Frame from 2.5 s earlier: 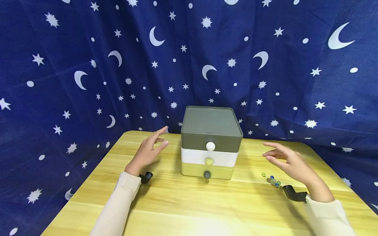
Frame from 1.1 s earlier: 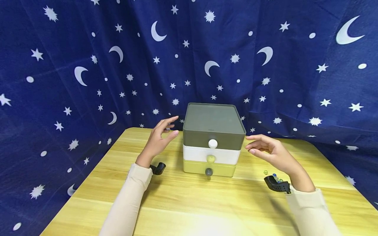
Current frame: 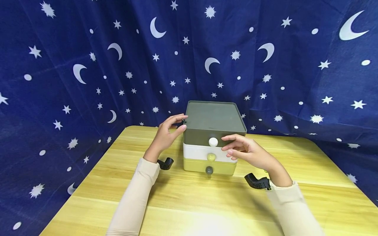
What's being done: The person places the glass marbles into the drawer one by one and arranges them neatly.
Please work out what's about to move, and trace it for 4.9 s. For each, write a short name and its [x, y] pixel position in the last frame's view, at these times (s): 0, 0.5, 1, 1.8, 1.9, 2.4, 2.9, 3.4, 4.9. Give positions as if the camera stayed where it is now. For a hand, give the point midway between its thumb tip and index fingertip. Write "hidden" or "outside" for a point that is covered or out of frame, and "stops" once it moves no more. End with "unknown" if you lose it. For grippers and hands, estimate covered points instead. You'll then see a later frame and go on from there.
dark gray-green drawer with white knob: [214, 137] [214, 137] [213, 137] [213, 141] [213, 142] [214, 145] [214, 148] [214, 151] [214, 159]
right hand: [231, 147] [221, 146] [217, 143] [216, 149] [216, 150] [215, 157] [215, 164] [216, 171] [219, 194]

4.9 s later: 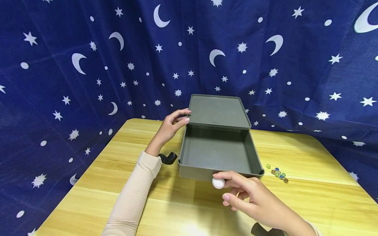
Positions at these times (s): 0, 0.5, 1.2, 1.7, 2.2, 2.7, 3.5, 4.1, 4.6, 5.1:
right hand: [224, 191] [227, 192] [257, 190] [284, 165] [286, 155] [288, 147] [282, 148] [278, 154] [277, 160] [277, 163]

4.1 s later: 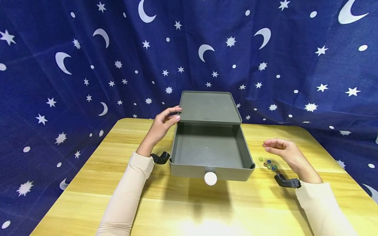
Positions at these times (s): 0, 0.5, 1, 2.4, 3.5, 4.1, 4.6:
yellow-green glass marble: [260, 159] [260, 159] [260, 159] [260, 158] [265, 156] [269, 148] [269, 144]
right hand: [269, 148] [269, 154] [268, 156] [267, 160] [271, 157] [275, 151] [275, 145]

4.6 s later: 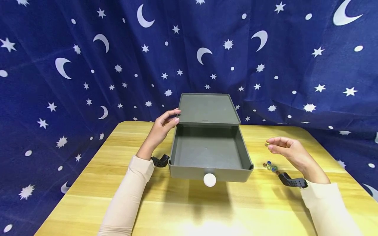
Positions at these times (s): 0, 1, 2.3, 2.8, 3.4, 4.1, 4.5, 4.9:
yellow-green glass marble: [266, 144] [264, 142] [257, 141] [251, 140] [245, 138] [237, 133] [232, 132] [225, 134]
right hand: [274, 146] [272, 144] [265, 144] [259, 142] [251, 140] [243, 136] [238, 134] [231, 136]

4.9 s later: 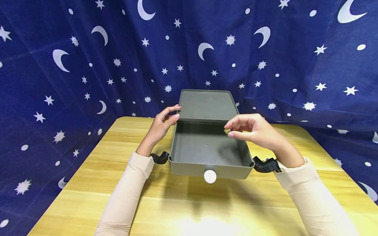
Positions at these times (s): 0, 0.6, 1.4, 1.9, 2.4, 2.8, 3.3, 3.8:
yellow-green glass marble: [227, 131] [220, 134] hidden hidden hidden hidden hidden hidden
right hand: [233, 134] [225, 136] [226, 137] [233, 134] [246, 133] [254, 134] [264, 135] [269, 133]

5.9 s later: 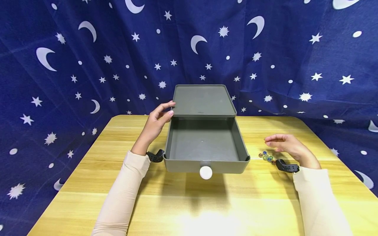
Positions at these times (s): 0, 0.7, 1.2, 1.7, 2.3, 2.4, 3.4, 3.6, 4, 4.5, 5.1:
blue glass marble: [265, 153] [265, 153] [265, 153] [264, 152] hidden hidden [270, 136] [269, 134] [267, 132] [265, 129] [264, 127]
right hand: [272, 143] [272, 148] [271, 151] [270, 153] unknown

